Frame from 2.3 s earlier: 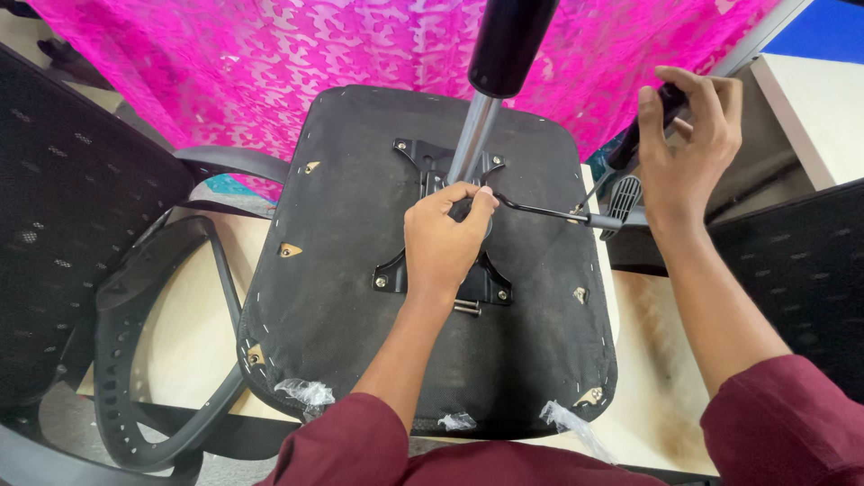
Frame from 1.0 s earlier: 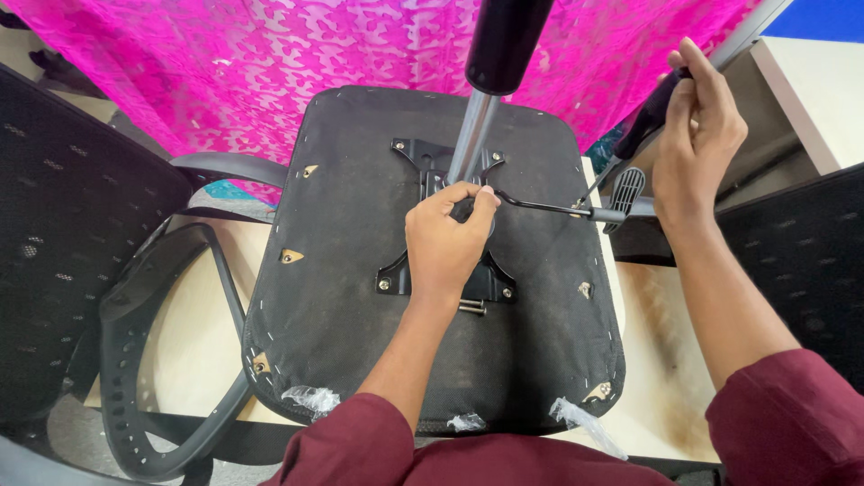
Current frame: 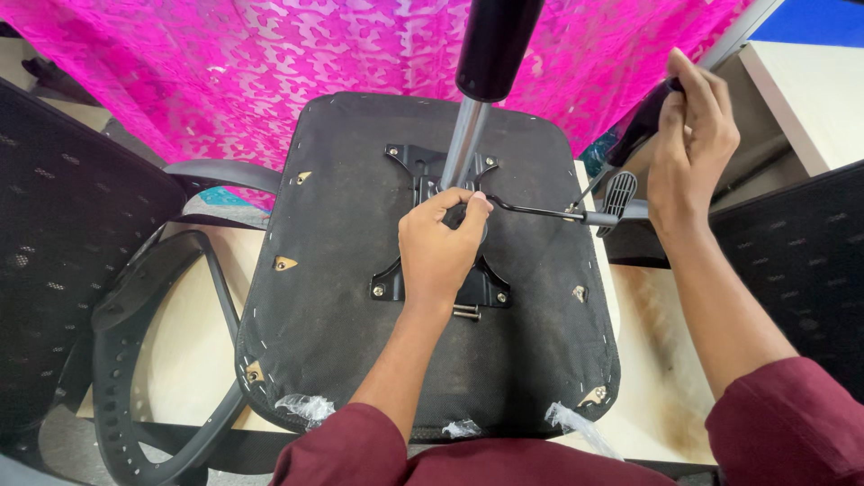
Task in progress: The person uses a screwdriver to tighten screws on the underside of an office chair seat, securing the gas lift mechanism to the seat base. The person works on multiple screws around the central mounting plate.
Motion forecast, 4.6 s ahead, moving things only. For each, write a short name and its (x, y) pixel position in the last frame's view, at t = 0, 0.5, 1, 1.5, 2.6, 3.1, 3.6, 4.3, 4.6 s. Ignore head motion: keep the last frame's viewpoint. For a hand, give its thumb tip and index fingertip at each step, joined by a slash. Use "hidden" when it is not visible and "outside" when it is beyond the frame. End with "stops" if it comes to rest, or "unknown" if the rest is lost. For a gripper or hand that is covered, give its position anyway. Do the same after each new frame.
black-handled screwdriver: (625, 146) (625, 143) (622, 141) (622, 143) (609, 156) (621, 151) (621, 149) (616, 151) (615, 152)
right hand: (674, 81)/(673, 46) (652, 84)/(658, 70) (671, 71)/(670, 43) (653, 84)/(659, 63) (617, 103)/(633, 82) (656, 105)/(664, 60) (640, 91)/(652, 70) stops

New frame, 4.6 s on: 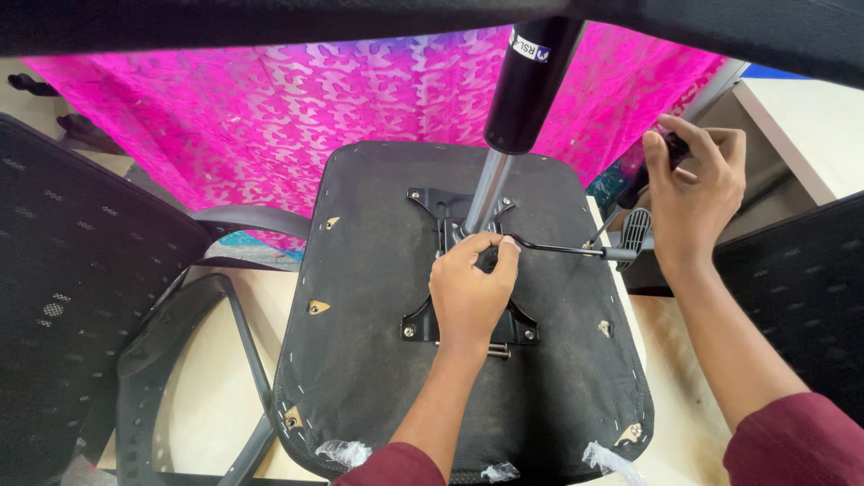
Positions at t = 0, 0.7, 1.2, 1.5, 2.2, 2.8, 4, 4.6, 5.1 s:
right hand: (651, 133)/(663, 116) (670, 131)/(669, 120) (666, 135)/(672, 108) (670, 133)/(671, 107) (661, 141)/(670, 126) (660, 138)/(667, 121) (665, 137)/(664, 114) (669, 134)/(671, 99) (655, 142)/(662, 123)

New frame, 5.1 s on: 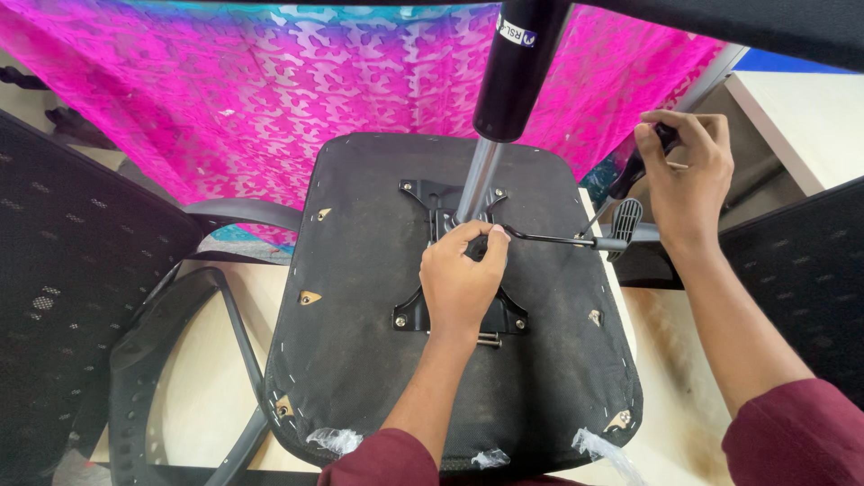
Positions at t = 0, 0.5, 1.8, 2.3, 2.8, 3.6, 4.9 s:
right hand: (646, 131)/(653, 113) (652, 126)/(651, 90) (669, 122)/(669, 91) (647, 130)/(651, 110) (660, 129)/(658, 105) (651, 126)/(656, 106) (669, 139)/(679, 105)

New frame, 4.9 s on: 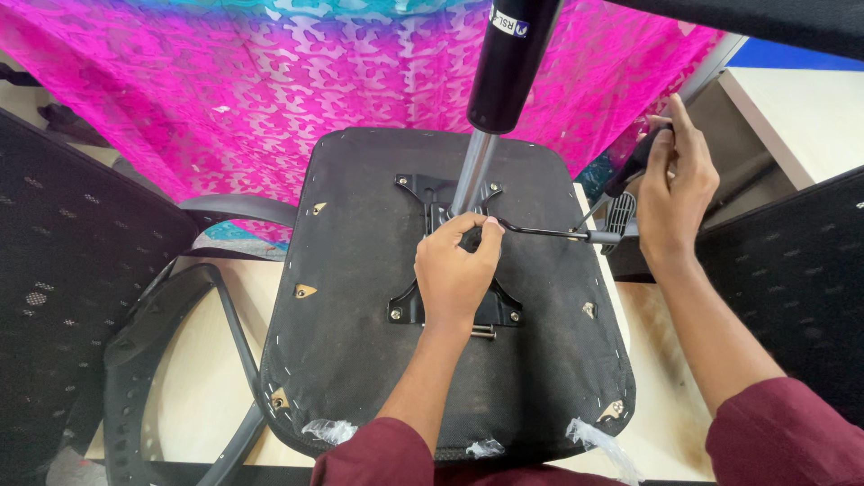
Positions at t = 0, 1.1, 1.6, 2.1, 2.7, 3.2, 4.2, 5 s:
right hand: (659, 134)/(669, 100) (643, 133)/(658, 114) (660, 131)/(670, 96) (644, 130)/(661, 111) (638, 129)/(651, 108) (646, 126)/(647, 108) (643, 135)/(656, 119) (642, 136)/(649, 110)

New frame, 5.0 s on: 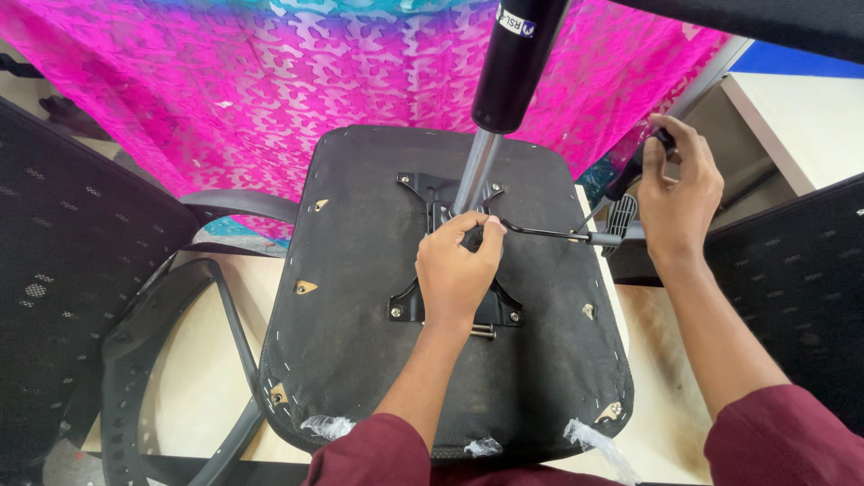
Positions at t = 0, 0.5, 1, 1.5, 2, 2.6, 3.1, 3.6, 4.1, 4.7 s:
black-handled screwdriver: (622, 181) (619, 178) (623, 180) (610, 147) (437, 210) (264, 317) (243, 321) (167, 359) (147, 370) (186, 354)
silver screw: (572, 231) (568, 230) (556, 241) stops
silver screw: hidden hidden hidden (426, 328) (278, 370) (271, 389) (271, 396) hidden hidden hidden
left hand: (492, 220)/(497, 226) (493, 219)/(497, 224) (451, 243)/(441, 238) (439, 339)/(436, 331) (285, 374)/(274, 361) (281, 394)/(261, 388) (284, 398)/(264, 390) (285, 408)/(268, 387) (285, 407)/(254, 386) (260, 385)/(206, 357)
right hand: (648, 137)/(655, 112) (645, 134)/(653, 113) (645, 135)/(666, 120) (601, 141)/(670, 102) (438, 212)/(528, 143) (248, 318)/(252, 233) (220, 336)/(213, 246) (143, 404)/(95, 353) (145, 395)/(100, 350) (161, 398)/(122, 335)

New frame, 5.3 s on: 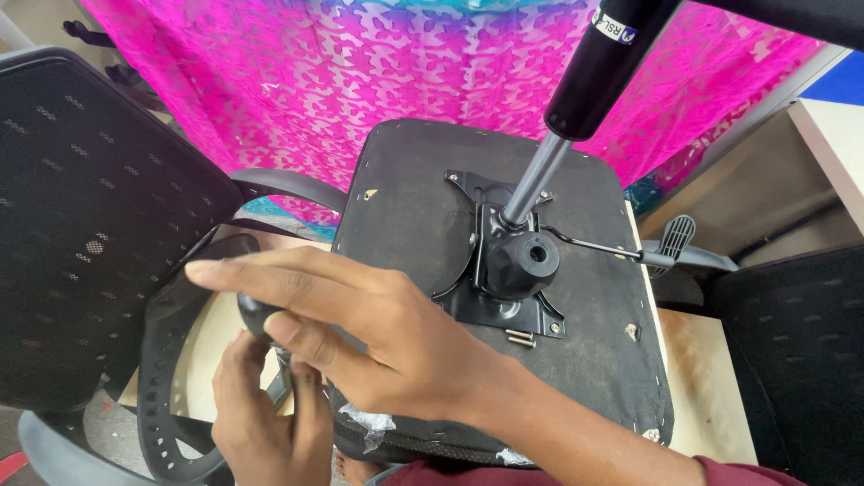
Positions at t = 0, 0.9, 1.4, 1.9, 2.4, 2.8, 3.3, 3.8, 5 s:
black-handled screwdriver: (262, 319) (269, 348) (226, 360) (266, 344) (258, 322) (261, 301) (286, 299) (277, 299) (273, 330)
left hand: (313, 351)/(271, 324) (319, 357)/(249, 354) (304, 360)/(241, 339) (304, 357)/(249, 348) (298, 353)/(268, 332) (296, 339)/(269, 314) (307, 343)/(278, 315) (302, 347)/(274, 318) (296, 352)/(276, 333)
right hand: (263, 352)/(225, 294) (234, 388)/(211, 342) (245, 389)/(198, 345) (227, 389)/(205, 328) (256, 349)/(212, 291) (255, 330)/(210, 274) (264, 328)/(234, 266) (262, 326)/(230, 279) (244, 376)/(217, 309)

